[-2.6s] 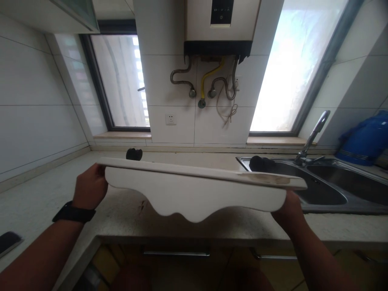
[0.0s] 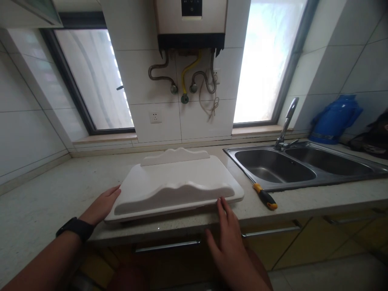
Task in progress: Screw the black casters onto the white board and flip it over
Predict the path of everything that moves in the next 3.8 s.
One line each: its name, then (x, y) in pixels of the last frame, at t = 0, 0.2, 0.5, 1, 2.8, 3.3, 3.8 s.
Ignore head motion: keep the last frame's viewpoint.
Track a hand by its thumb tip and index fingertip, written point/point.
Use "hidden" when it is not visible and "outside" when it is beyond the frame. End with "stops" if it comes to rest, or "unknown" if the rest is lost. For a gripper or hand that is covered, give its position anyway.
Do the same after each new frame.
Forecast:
white board with wavy rails and black casters: (177, 183) (178, 184) (181, 183) (186, 178) hidden hidden (225, 160)
yellow and black screwdriver: (261, 193) (261, 193) (261, 193) (261, 193) (265, 193) (265, 169) (253, 165)
right hand: (212, 230)/(217, 202) (214, 219)/(220, 195) (211, 237)/(211, 206) (212, 244)/(208, 210) (266, 196)/(268, 195) (266, 176)/(270, 170) (253, 168)/(256, 164)

